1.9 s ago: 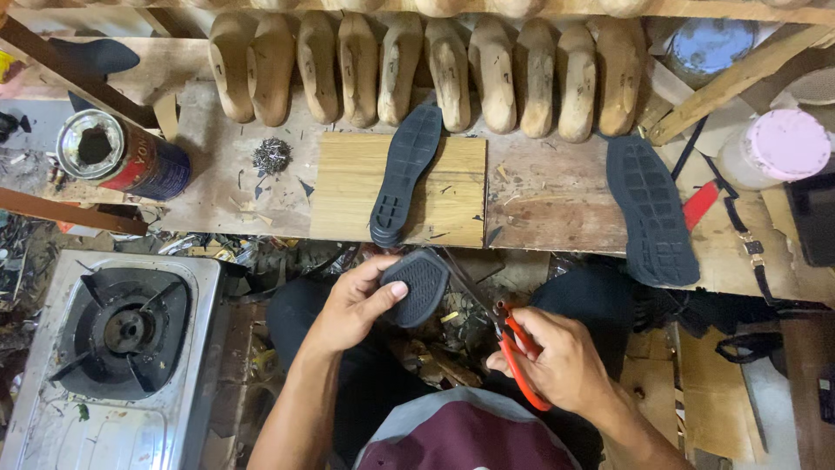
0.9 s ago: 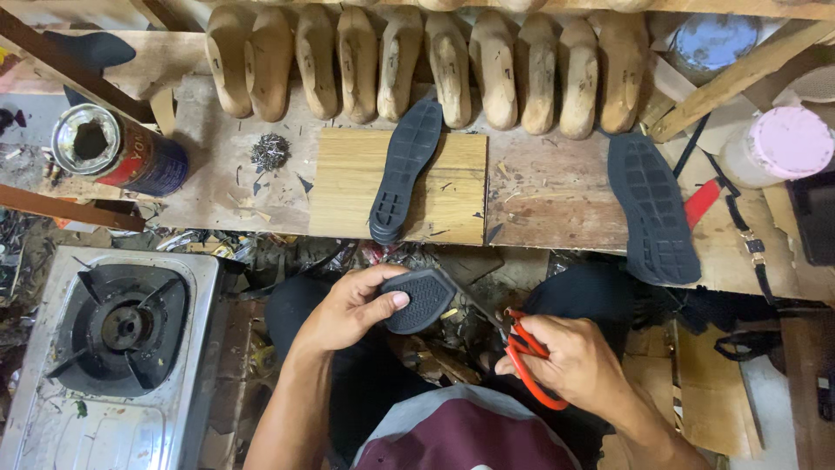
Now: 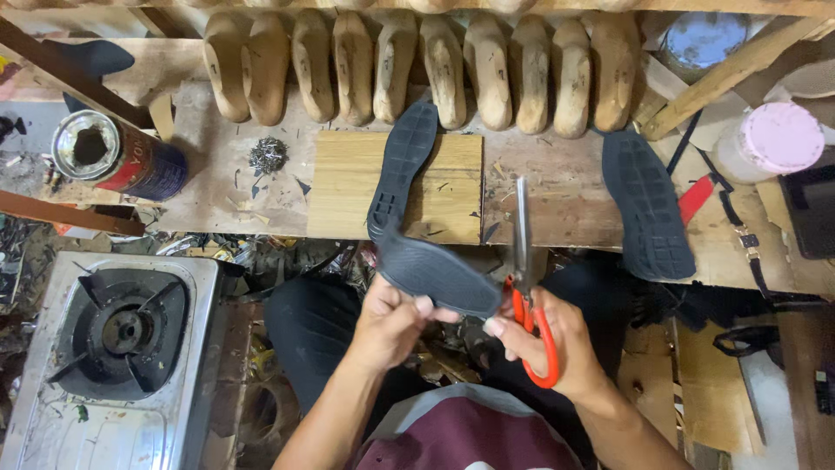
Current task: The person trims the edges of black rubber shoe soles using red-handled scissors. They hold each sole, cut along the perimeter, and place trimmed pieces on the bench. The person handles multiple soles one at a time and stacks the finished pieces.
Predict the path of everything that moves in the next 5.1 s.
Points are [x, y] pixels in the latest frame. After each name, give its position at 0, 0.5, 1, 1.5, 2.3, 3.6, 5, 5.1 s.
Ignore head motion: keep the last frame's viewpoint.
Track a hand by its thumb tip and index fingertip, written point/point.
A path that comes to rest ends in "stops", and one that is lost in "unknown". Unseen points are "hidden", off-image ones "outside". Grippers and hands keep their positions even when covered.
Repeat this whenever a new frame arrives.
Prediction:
red-handled scissors: [523, 287] [499, 321] [499, 325] [498, 326] [498, 341] [500, 323] [500, 281] [499, 282]
black rubber shoe sole: [431, 272] [384, 253] [382, 255] [389, 262] [417, 273] [417, 302] [411, 322] [408, 324]
left hand: [428, 300]/[429, 259] [395, 280]/[385, 239] [396, 283]/[387, 243] [398, 292]/[395, 250] [395, 272]/[412, 245] [414, 300]/[430, 273] [405, 263]/[453, 288] [407, 265]/[456, 297]
right hand: [497, 328]/[502, 313] [489, 364]/[508, 320] [488, 367]/[510, 332] [489, 367]/[510, 328] [484, 356]/[504, 349] [491, 363]/[517, 329] [493, 319]/[512, 282] [493, 322]/[519, 287]

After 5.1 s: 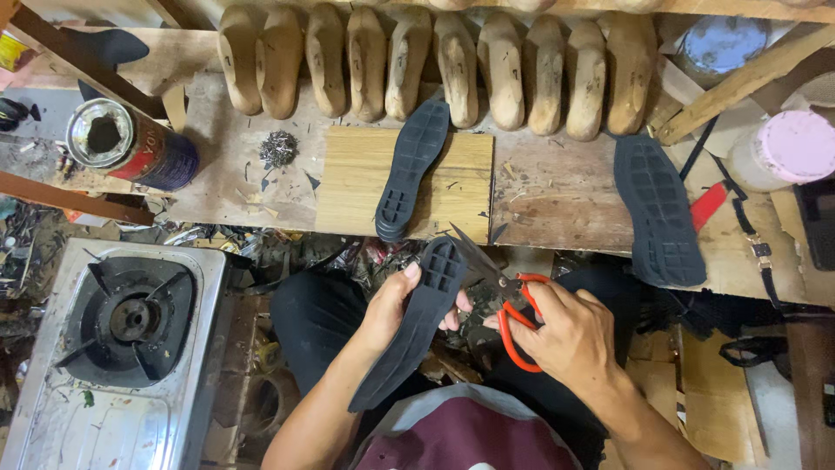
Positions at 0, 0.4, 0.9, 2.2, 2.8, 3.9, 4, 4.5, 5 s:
red-handled scissors: [505, 283] [515, 287] [520, 290] [628, 255] [648, 244] [506, 321] [504, 325] [520, 324] [498, 340]
black rubber shoe sole: [412, 322] [397, 328] [403, 308] [412, 163] stops
black rubber shoe sole: [656, 209] [656, 209] [656, 209] [656, 209] [592, 203] [370, 243] [368, 243] [387, 241] [416, 259]
left hand: [413, 263]/[461, 297] [406, 267]/[449, 297] [418, 265]/[428, 221] [398, 226]/[388, 205] [463, 293]/[462, 256] [394, 250]/[390, 233] [393, 252]/[389, 235] [401, 253]/[404, 237] [431, 271]/[431, 251]
right hand: [497, 323]/[525, 289] [510, 331]/[536, 292] [513, 331]/[537, 300] [625, 278]/[652, 253] [622, 263]/[635, 271] [487, 358]/[512, 331] [490, 362]/[513, 333] [508, 352]/[524, 341] [486, 365]/[501, 348]

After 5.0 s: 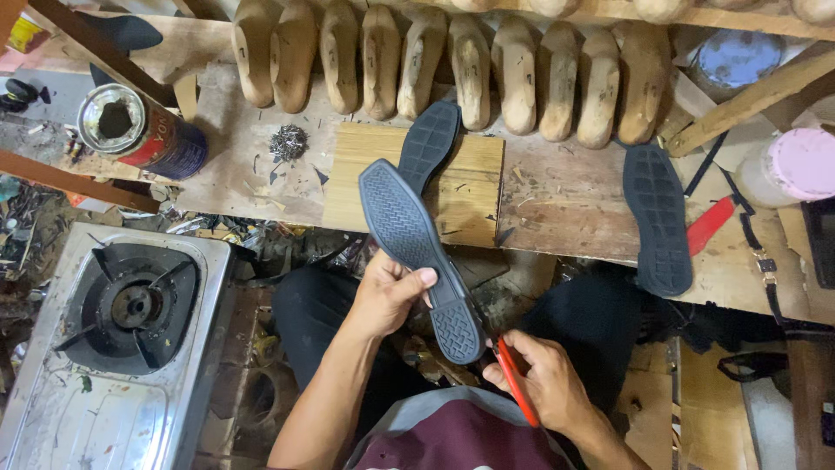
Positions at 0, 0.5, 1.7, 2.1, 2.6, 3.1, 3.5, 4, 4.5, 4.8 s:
red-handled scissors: [497, 345] [520, 327] [499, 324] [547, 270] [530, 307] [509, 332] [507, 337] [501, 331] stops
black rubber shoe sole: [420, 258] [440, 262] [448, 285] [492, 304] [426, 256] [397, 236] [393, 241] [408, 249] [410, 251] [417, 259]
left hand: [433, 272]/[434, 252] [450, 278]/[448, 252] [434, 276]/[441, 247] [474, 308]/[474, 266] [438, 268]/[430, 229] [408, 253]/[397, 211] [409, 261]/[396, 221] [424, 276]/[415, 235] [424, 283]/[421, 244] [429, 291]/[431, 253]
right hand: [484, 369]/[499, 353] [502, 366]/[498, 358] [483, 346]/[505, 328] [516, 290]/[529, 281] [498, 337]/[506, 311] [491, 371]/[515, 330] [493, 367]/[515, 348] [480, 362]/[508, 325] [487, 364]/[512, 332] [483, 364]/[510, 342]

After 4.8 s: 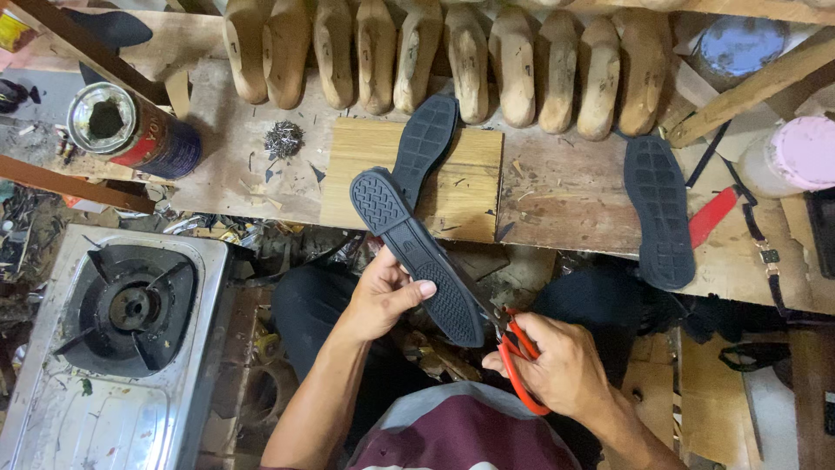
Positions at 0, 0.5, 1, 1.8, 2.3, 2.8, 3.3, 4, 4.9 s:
red-handled scissors: [502, 329] [499, 329] [495, 338] [503, 334] [495, 320] [484, 307] [494, 319] [519, 324] [493, 294]
black rubber shoe sole: [417, 256] [426, 264] [430, 275] [435, 288] [427, 269] [449, 290] [440, 291] [403, 270] [437, 319]
left hand: [430, 288]/[431, 249] [424, 266]/[423, 234] [426, 272]/[426, 242] [434, 280]/[437, 252] [412, 259]/[415, 233] [439, 286]/[446, 263] [435, 289]/[443, 257] [410, 301]/[403, 227] [410, 262]/[456, 286]
right hand: [486, 360]/[512, 337] [484, 362]/[507, 332] [479, 362]/[501, 350] [491, 362]/[492, 347] [476, 349]/[500, 328] [461, 340]/[490, 304] [478, 353]/[505, 321] [509, 358]/[530, 337] [478, 328]/[511, 296]

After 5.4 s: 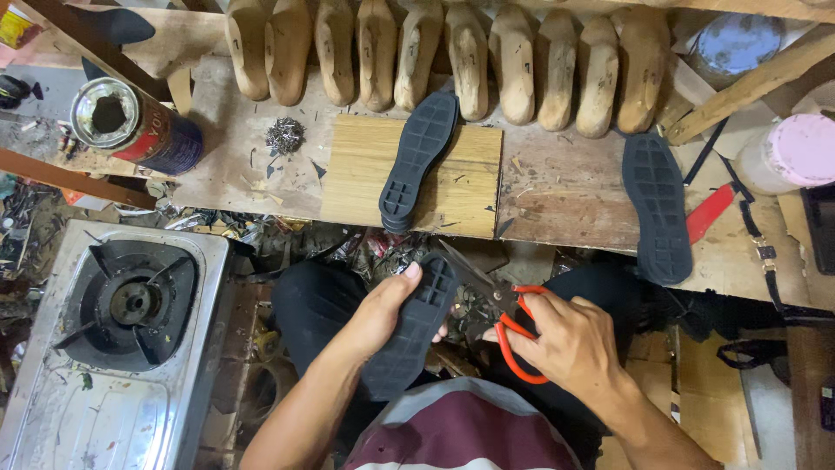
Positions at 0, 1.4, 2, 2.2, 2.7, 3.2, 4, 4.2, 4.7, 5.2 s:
red-handled scissors: [500, 298] [515, 312] [646, 238] [654, 234] [630, 272] [511, 316] [494, 320] [506, 311] [509, 297] [516, 306]
black rubber shoe sole: [411, 326] [417, 149] stops
black rubber shoe sole: [656, 206] [656, 206] [656, 206] [656, 206] [607, 278] [428, 273] [446, 283] [431, 268] [431, 281] [429, 289]
left hand: [412, 264]/[443, 302] [415, 199]/[389, 167] [397, 245]/[380, 212] [424, 281]/[419, 253] [471, 301]/[472, 264] [406, 254]/[397, 227] [428, 274]/[433, 246] [424, 264]/[426, 246] [427, 280]/[433, 263] [423, 288]/[430, 274]
right hand: [496, 335]/[523, 297] [508, 342]/[529, 320] [637, 261]/[674, 255] [636, 259]/[687, 258] [612, 290]/[610, 289] [499, 333]/[508, 329] [480, 343]/[503, 326] [487, 341]/[510, 314] [495, 345]/[523, 305] [508, 361]/[532, 315]

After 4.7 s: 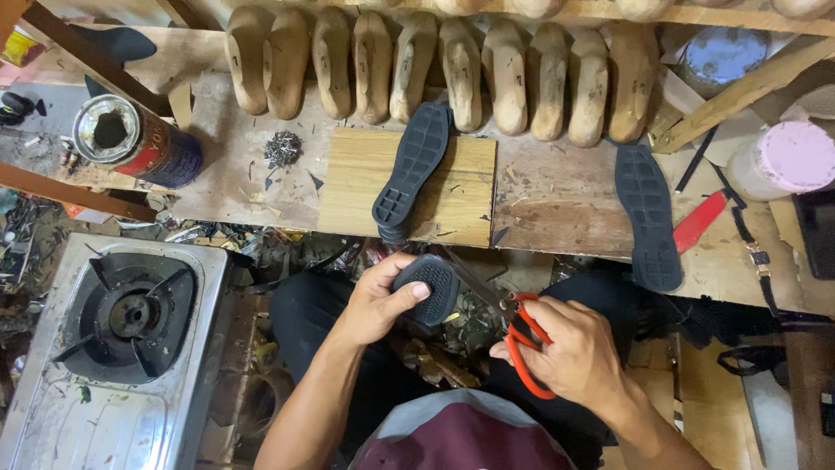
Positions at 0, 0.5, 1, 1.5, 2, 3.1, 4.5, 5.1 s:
red-handled scissors: [506, 305] [513, 314] [518, 320] [515, 322] [516, 323] [524, 320] [526, 322] [519, 327]
black rubber shoe sole: [427, 290] [424, 298] [425, 299] [426, 300] [429, 300] [430, 300] [391, 221] [394, 237]
left hand: [424, 289]/[430, 272] [421, 297]/[427, 283] [422, 298]/[428, 284] [424, 301]/[434, 286] [427, 302]/[435, 287] [427, 305]/[437, 292] [398, 246]/[378, 206] [401, 260]/[384, 219]
right hand: [493, 354]/[520, 313] [506, 369]/[529, 323] [514, 368]/[536, 331] [512, 373]/[532, 327] [510, 371]/[534, 332] [525, 368]/[550, 337] [511, 358]/[528, 318] [505, 361]/[523, 336]

